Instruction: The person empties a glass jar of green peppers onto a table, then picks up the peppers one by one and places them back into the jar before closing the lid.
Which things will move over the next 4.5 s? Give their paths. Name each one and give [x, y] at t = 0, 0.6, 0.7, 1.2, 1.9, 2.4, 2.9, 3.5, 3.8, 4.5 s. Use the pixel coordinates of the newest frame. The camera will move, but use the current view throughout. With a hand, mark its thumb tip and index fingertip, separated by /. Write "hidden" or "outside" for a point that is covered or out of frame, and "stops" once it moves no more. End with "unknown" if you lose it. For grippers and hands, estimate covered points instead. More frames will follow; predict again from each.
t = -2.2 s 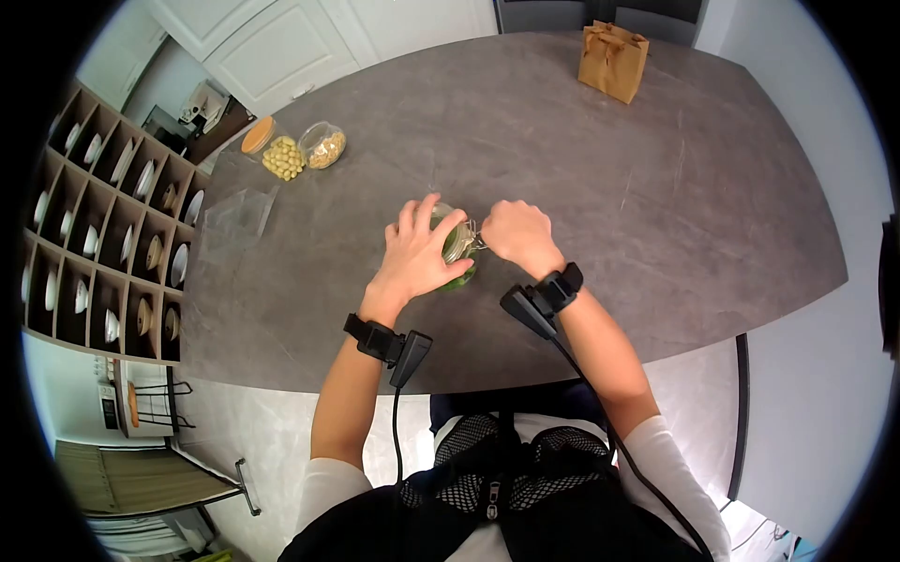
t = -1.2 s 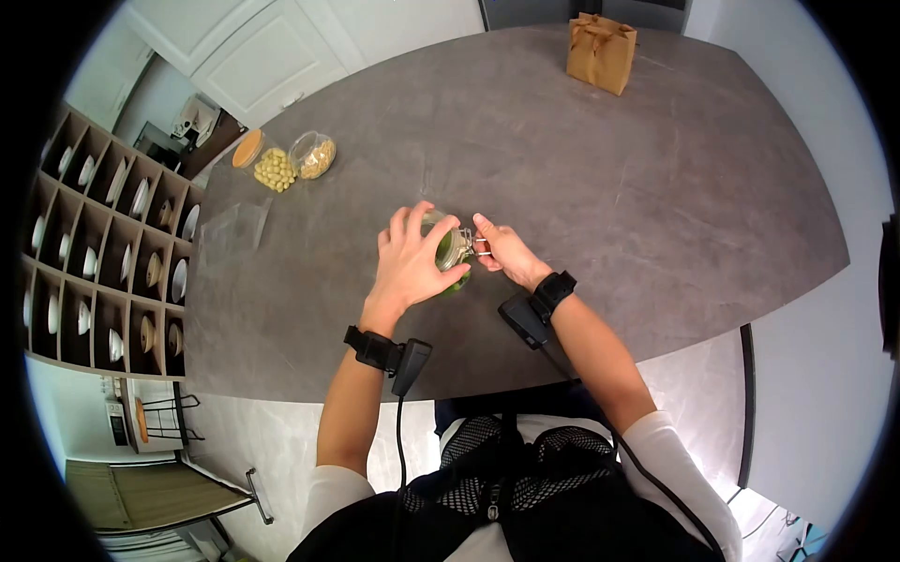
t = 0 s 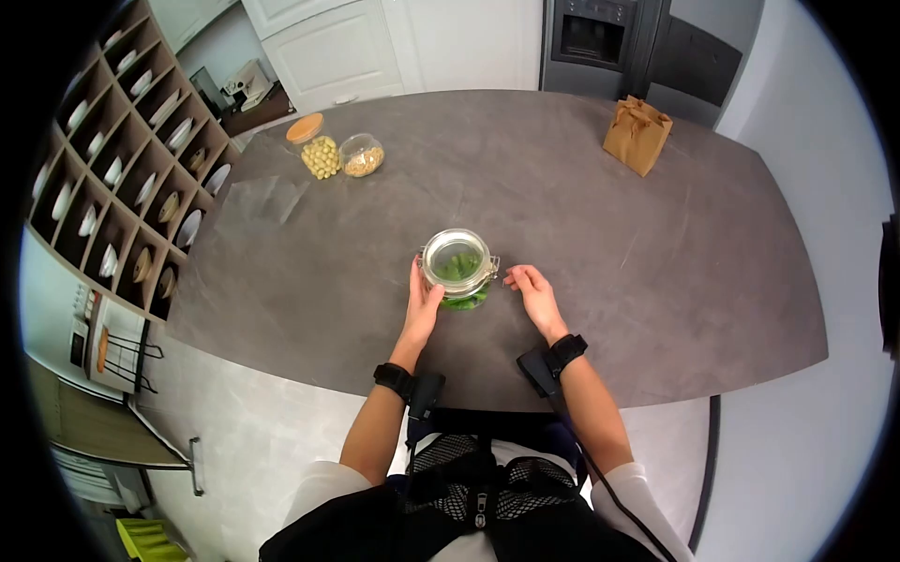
glass clip-top jar: [458, 271] [458, 271] [458, 271] [458, 271] [458, 271] [458, 271] [475, 269] [489, 268] [506, 265] [527, 257]
left hand: [443, 283]/[415, 256] [492, 286]/[484, 227] [490, 285]/[484, 226] [491, 282]/[483, 223] [493, 284]/[483, 221] [492, 271]/[475, 214] [372, 250]/[402, 231] [453, 179]/[463, 195] [516, 175]/[463, 172] [584, 185]/[517, 150]
right hand: [517, 267]/[509, 275] [507, 246]/[507, 271] [505, 246]/[507, 273] [504, 248]/[535, 261] [508, 260]/[516, 251] [524, 276]/[523, 259] [480, 297]/[513, 251] [515, 263]/[494, 286] [533, 266]/[486, 285] [553, 269]/[482, 277]

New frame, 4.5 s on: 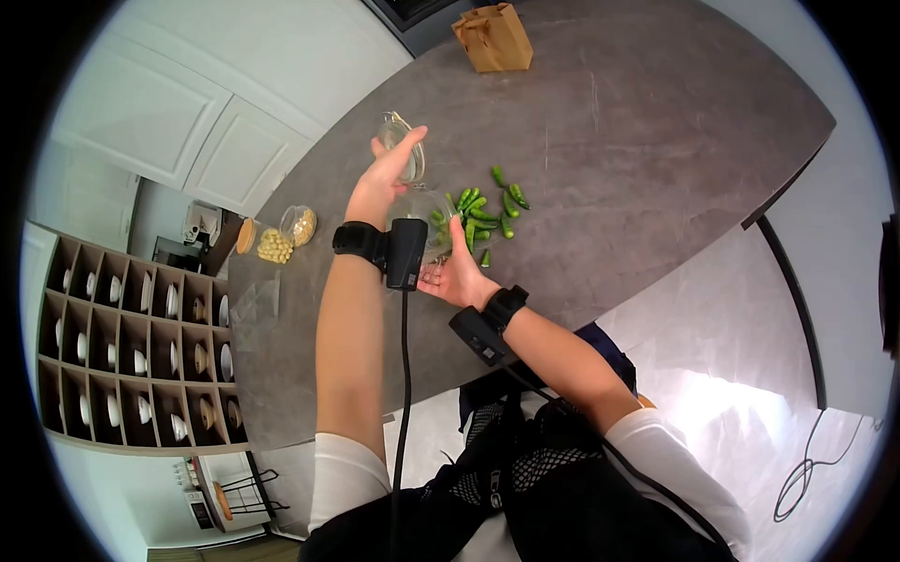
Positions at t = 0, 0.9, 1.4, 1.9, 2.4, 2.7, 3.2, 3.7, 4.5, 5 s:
glass clip-top jar: [429, 222] [366, 297] [362, 290] stops
green pepper: hidden [501, 261] [501, 261] [501, 261] [501, 261] [503, 259] [420, 262] [361, 285] [391, 300] [391, 300]
left hand: [424, 130]/[371, 144] [313, 340]/[322, 309] [329, 346]/[343, 319] [426, 292]/[431, 293] [501, 270]/[487, 264] [500, 263]/[487, 259] [416, 266]/[404, 263] [364, 287]/[351, 286] [420, 283]/[420, 298] [341, 336]/[351, 337]
right hand: [460, 216]/[413, 262] [369, 324]/[386, 274] [379, 299]/[381, 254] [546, 171]/[556, 162] [546, 164]/[556, 163] [548, 163]/[557, 165] [549, 165]/[557, 168] [537, 180]/[546, 188] [514, 234]/[514, 219] [511, 233]/[507, 219]

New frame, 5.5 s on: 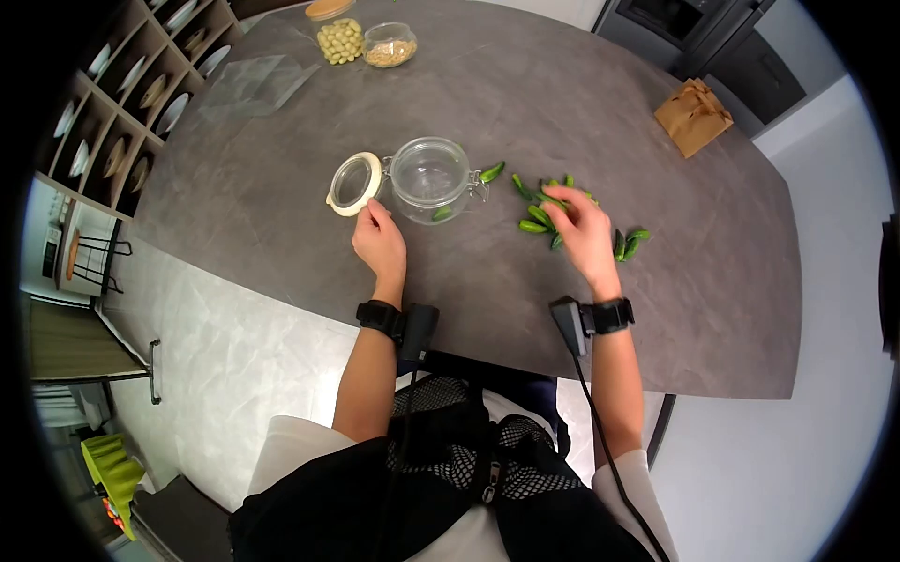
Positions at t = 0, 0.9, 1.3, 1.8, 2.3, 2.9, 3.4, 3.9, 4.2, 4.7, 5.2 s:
green pepper: [553, 201] [420, 214] stops
green pepper: [563, 234] [563, 234] [563, 234] [551, 238] [469, 164] [442, 179] stops
green pepper: [540, 215] [540, 215] [540, 215] [540, 215] [540, 215] [540, 215] [529, 213] [531, 208] [465, 151] [423, 183] [423, 183]
green pepper: [533, 226] [533, 226] [533, 226] [533, 226] [533, 226] [533, 226] [533, 226] [533, 226] [529, 226] [522, 225] [483, 156]
left hand: [370, 202]/[383, 215] [313, 211]/[326, 213] [314, 211]/[326, 213] [313, 213]/[326, 214] [312, 214]/[327, 215] [313, 213]/[326, 214] [313, 213]/[327, 214] [313, 214]/[326, 214] [314, 214]/[326, 215] [315, 215]/[327, 216] [311, 216]/[314, 212]
right hand: [549, 209]/[552, 194] [624, 242]/[623, 238] [583, 243]/[590, 232] [563, 244]/[567, 232] [481, 178]/[489, 164] [539, 239]/[542, 216] [530, 228]/[540, 209] [528, 212]/[536, 204] [466, 163]/[476, 147] [520, 228]/[523, 215] [482, 172]/[480, 144]

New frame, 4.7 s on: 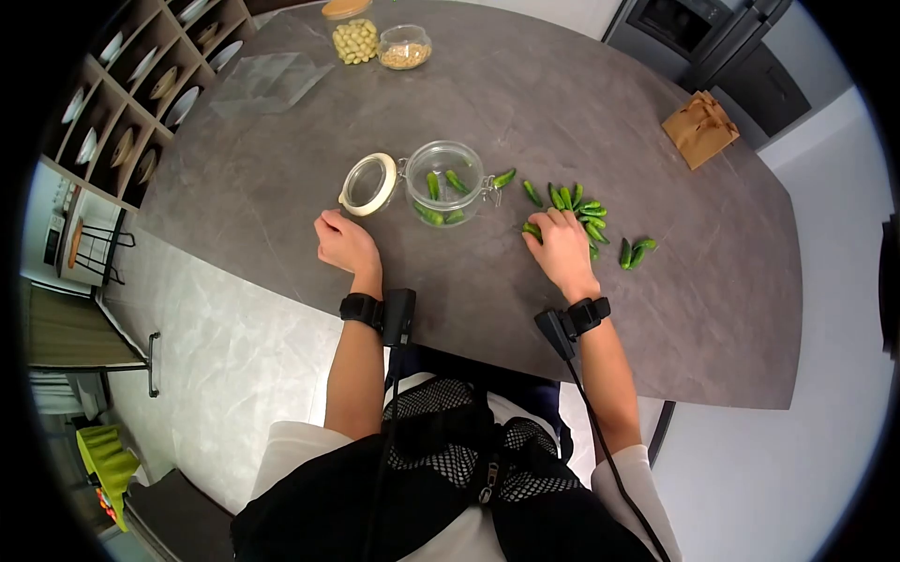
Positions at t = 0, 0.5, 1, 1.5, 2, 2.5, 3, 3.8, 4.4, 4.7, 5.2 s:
green pepper: [532, 230] [496, 162] [425, 182] [425, 182] hidden hidden hidden hidden hidden hidden hidden
green pepper: hidden hidden [558, 229] [554, 231] [448, 194] [448, 194] [448, 194] [448, 194] hidden hidden hidden
green pepper: [637, 257] [637, 257] [637, 257] [637, 257] [637, 257] [639, 262] [627, 259] [522, 174] hidden hidden hidden
left hand: [327, 213]/[338, 215] [323, 214]/[326, 210] [323, 215]/[328, 212] [316, 221]/[326, 218] [302, 229]/[314, 228] [305, 228]/[319, 230] stops
right hand: [531, 234]/[534, 221] [497, 177]/[496, 149] [571, 215]/[575, 203] [557, 238]/[566, 231] [485, 179]/[496, 159] [632, 256]/[639, 247] [622, 259]/[627, 249] [531, 189]/[534, 170] [632, 231]/[632, 216] [641, 255]/[640, 240] [471, 178]/[471, 158]

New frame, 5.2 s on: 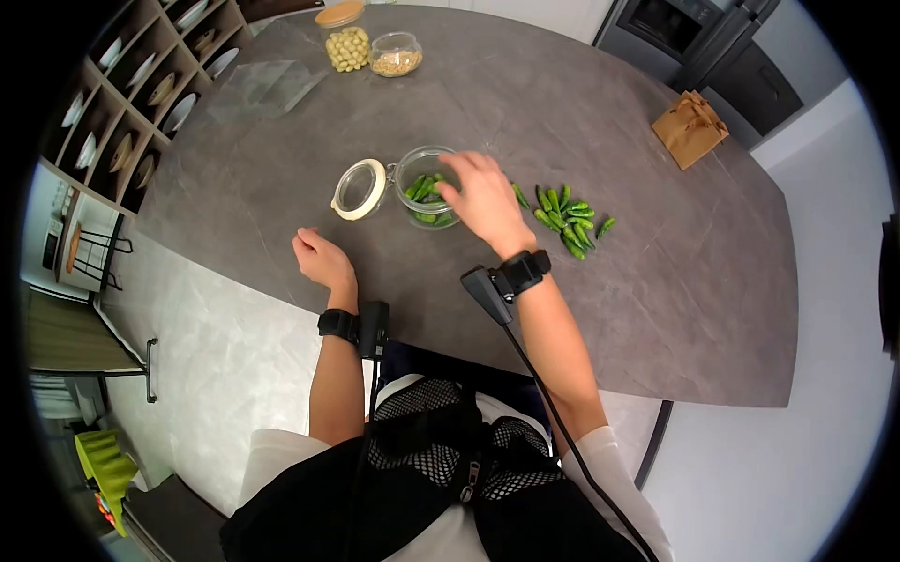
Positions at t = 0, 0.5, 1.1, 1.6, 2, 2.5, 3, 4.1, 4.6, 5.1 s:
green pepper: [582, 235] [582, 235] [582, 235] [582, 235] [589, 262] [543, 220] hidden hidden hidden hidden
green pepper: hidden hidden hidden hidden hidden hidden [583, 233] [552, 166] [442, 137] hidden
right hand: [457, 180]/[457, 160] [608, 229]/[611, 214] [461, 161]/[472, 144] [596, 232]/[599, 228] [576, 261]/[588, 252] [544, 228]/[554, 214] [481, 173]/[495, 144] [547, 184]/[556, 161] [462, 122]/[472, 86] [606, 186]/[611, 174]

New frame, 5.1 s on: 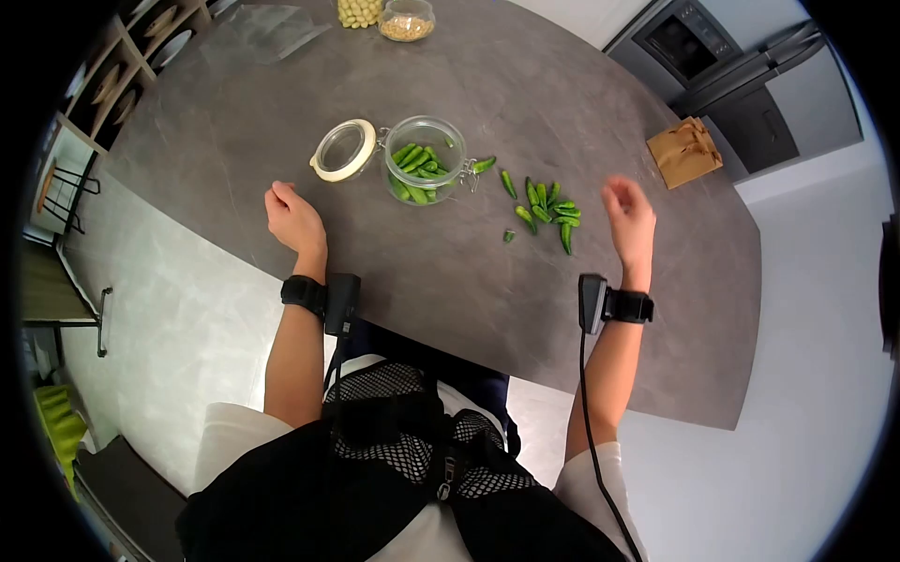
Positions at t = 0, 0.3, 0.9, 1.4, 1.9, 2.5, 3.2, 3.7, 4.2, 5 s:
green pepper: [565, 237] [565, 237] [531, 130] hidden hidden hidden hidden hidden hidden hidden
green pepper: [526, 218] [526, 218] [526, 218] [526, 218] [526, 218] [523, 181] hidden hidden hidden hidden
green pepper: hidden hidden hidden hidden hidden hidden [561, 212] [561, 212] [567, 209] [554, 156]
right hand: [603, 191]/[609, 180] [576, 236]/[584, 226] [531, 140]/[544, 119] [482, 90]/[498, 63] [548, 189]/[552, 175] [522, 208]/[523, 190] [515, 104]/[530, 81] [598, 184]/[602, 173] [575, 218]/[579, 207] [559, 165]/[566, 153]

